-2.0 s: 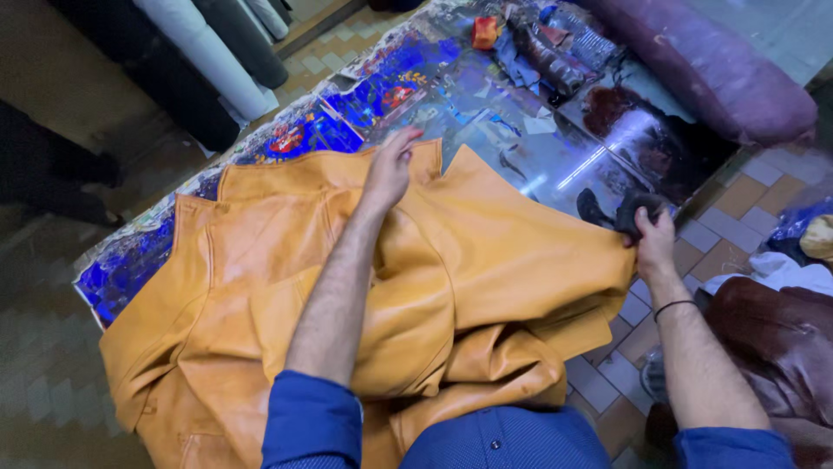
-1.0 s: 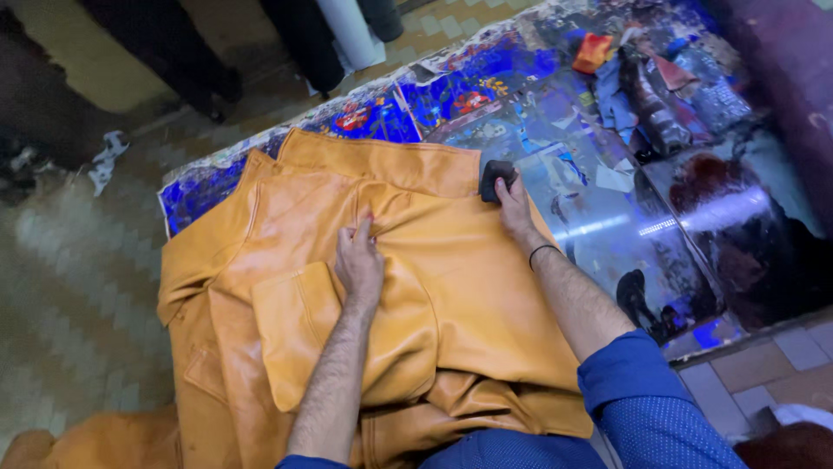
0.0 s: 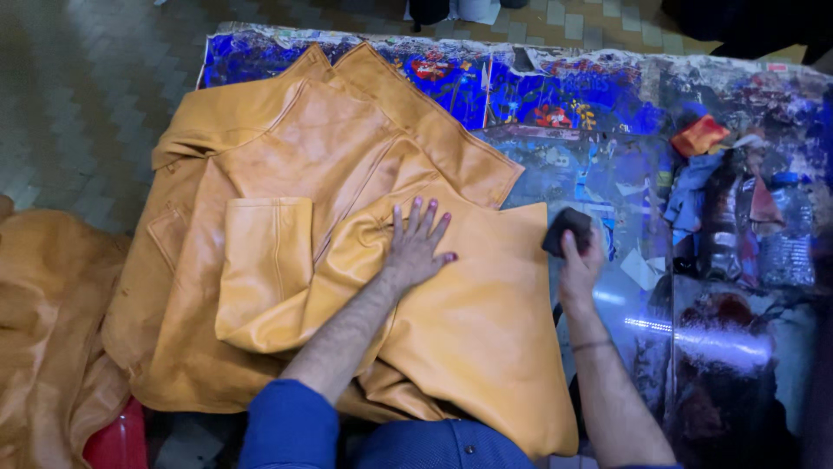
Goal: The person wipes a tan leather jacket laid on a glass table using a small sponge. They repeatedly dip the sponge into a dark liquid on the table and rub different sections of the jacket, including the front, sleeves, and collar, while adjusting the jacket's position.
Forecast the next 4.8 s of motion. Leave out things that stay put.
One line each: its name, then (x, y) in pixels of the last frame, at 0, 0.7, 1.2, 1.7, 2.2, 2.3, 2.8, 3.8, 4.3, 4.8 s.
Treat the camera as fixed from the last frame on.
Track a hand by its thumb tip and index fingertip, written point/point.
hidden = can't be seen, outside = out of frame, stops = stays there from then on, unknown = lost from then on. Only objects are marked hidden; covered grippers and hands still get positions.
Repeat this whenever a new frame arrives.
tan leather jacket: (351, 254) (333, 292) (336, 310) (332, 307) (357, 294) (357, 281) (362, 262) (412, 212) (399, 236) (380, 243)
small dark sponge: (568, 232) (695, 305) stops
left hand: (460, 262)/(451, 210) (459, 282)/(442, 249) (503, 308)/(450, 266) (475, 272)/(471, 271) (478, 303)/(459, 276) (476, 316)/(433, 283) (453, 295)/(445, 288) (484, 273)/(448, 246) (487, 254)/(455, 218) (446, 270)/(425, 237)
right hand: (564, 225)/(572, 211) (482, 218)/(503, 186) (514, 242)/(500, 244) (514, 257)/(496, 264) (453, 267)/(440, 272) (442, 261)/(429, 265) (411, 254)/(400, 254) (507, 127)/(497, 112) (490, 164)/(501, 153) (465, 224)/(462, 197)

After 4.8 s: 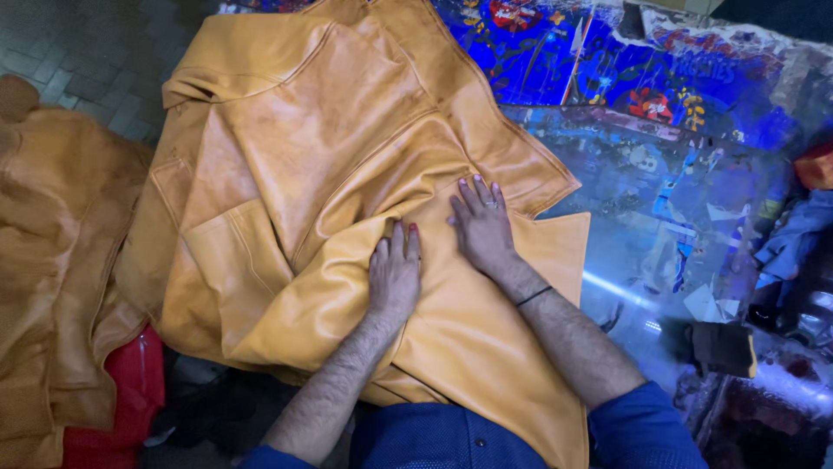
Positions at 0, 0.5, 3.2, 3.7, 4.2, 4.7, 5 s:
tan leather jacket: (358, 221) (386, 228) stops
plastic bottle of dark dye: hidden hidden (811, 314) (811, 314) (811, 314) outside outside
left hand: (427, 260)/(410, 221) (395, 296)/(398, 273) unknown
right hand: (456, 216)/(459, 184) (409, 279)/(420, 230) (426, 336)/(466, 295) (425, 338)/(471, 297) (639, 337)/(681, 324) (831, 298)/outside outside

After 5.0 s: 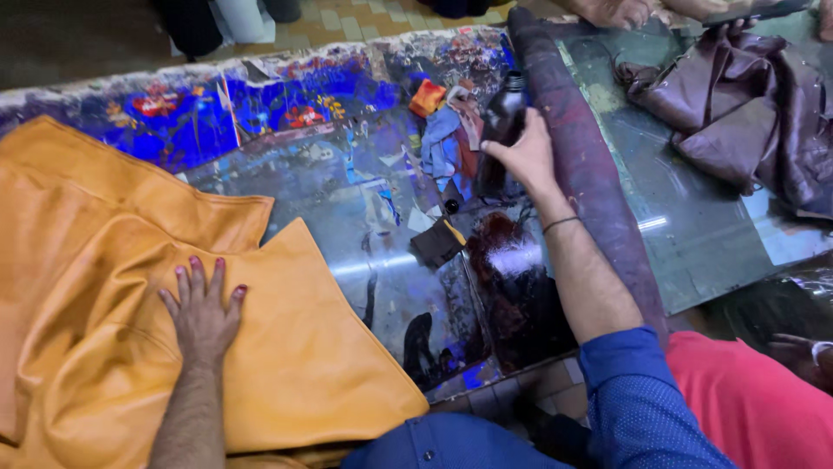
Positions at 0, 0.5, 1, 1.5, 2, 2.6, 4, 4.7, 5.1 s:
plastic bottle of dark dye: (501, 137) (557, 210) (542, 236) (542, 240) (547, 245) (548, 262) (547, 261) (454, 323) (404, 303)
left hand: (245, 287)/(219, 256) (248, 289)/(224, 260) (257, 271)/(236, 241) unknown
right hand: (484, 146)/(513, 114) (537, 222)/(573, 197) (528, 245)/(583, 208) (534, 251)/(571, 219) (530, 259)/(566, 217) (543, 277)/(561, 245) (535, 268)/(552, 251) (474, 329)/(466, 284) (418, 273)/(436, 236)

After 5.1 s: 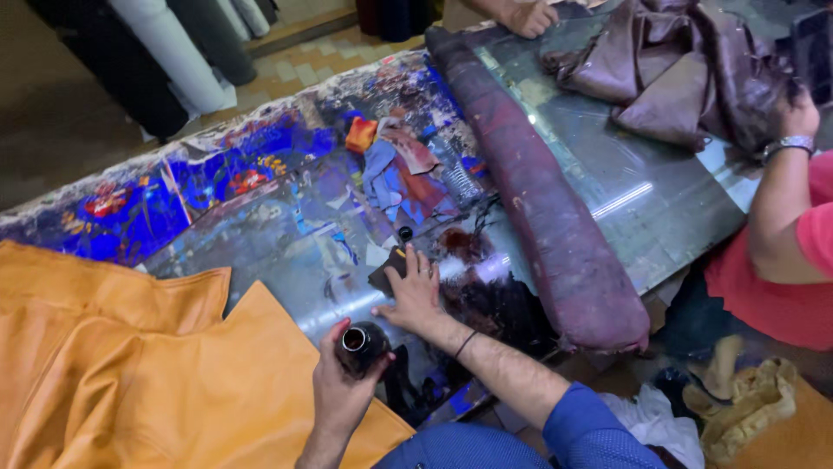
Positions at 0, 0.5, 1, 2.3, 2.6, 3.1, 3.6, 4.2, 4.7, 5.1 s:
small dark sponge: (391, 272) (431, 279) (492, 308) (467, 311) (502, 276) (578, 213) (567, 224) (564, 225) stops
plastic bottle of dark dye: (361, 348) (343, 363) (377, 369) (392, 352) (395, 350) (417, 278) (432, 245) (433, 245) (426, 245) (415, 249)
left hand: (388, 357)/(351, 324) (369, 368)/(316, 331) (404, 382)/(358, 337) (419, 357)/(379, 327) (417, 359)/(382, 326) (430, 299)/(411, 256) (440, 267)/(431, 224) (438, 265)/(433, 224) (434, 264)/(431, 223) (428, 264)/(429, 226)
right hand: (378, 310)/(388, 269) (430, 284)/(427, 273) (507, 304)/(490, 293) (477, 327)/(466, 311) (506, 287)/(504, 262) (577, 214)/(585, 199) (564, 226)/(577, 205) (558, 229)/(573, 207) (556, 231)/(568, 212) (555, 230)/(565, 214)

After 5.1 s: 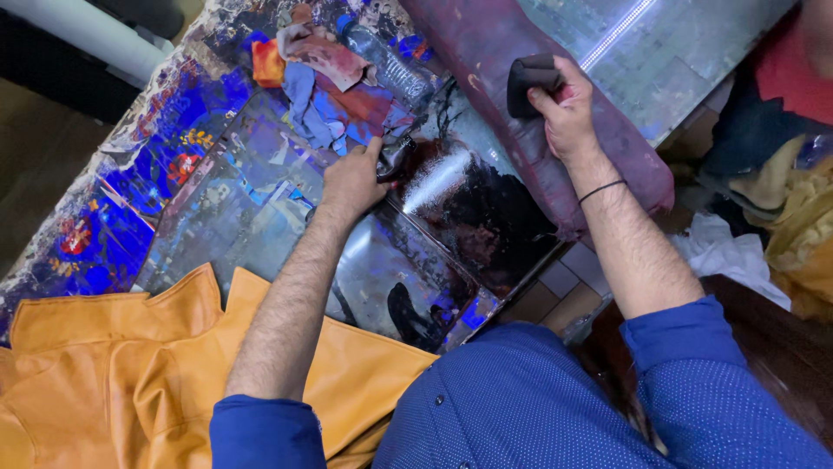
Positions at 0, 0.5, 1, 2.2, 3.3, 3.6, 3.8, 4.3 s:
plastic bottle of dark dye: (371, 173) (364, 173) (348, 180) (343, 178) (340, 172) stops
left hand: (391, 185)/(377, 140) (381, 189)/(371, 143) (370, 192)/(364, 147) (367, 190)/(364, 145) (365, 182)/(364, 137) (364, 181)/(365, 137) (365, 179)/(365, 137) (361, 172)/(364, 136)

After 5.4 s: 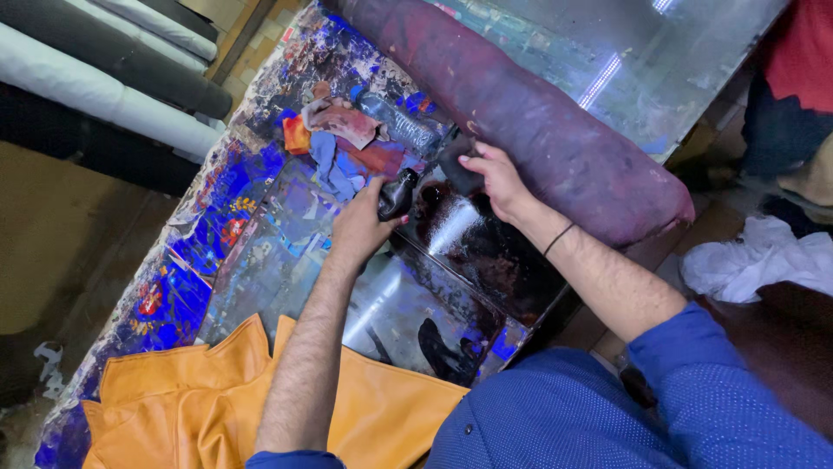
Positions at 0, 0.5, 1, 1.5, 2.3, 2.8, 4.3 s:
small dark sponge: (461, 163) (464, 194) (554, 139) (535, 146) (450, 179) (519, 232) (500, 321)
plastic bottle of dark dye: (389, 203) (376, 202) (354, 155) (372, 144) (384, 136) stops
left hand: (406, 221)/(384, 180) (393, 213)/(363, 176) (344, 123)/(301, 125) (363, 117)/(324, 127) (373, 323)/(339, 312) (367, 393)/(346, 388) (498, 345)/(478, 328)
right hand: (462, 157)/(453, 148) (467, 180)/(451, 182) (571, 129)/(541, 120) (544, 138)/(526, 126) (448, 180)/(448, 166) (521, 222)/(510, 218) (527, 311)/(527, 295)

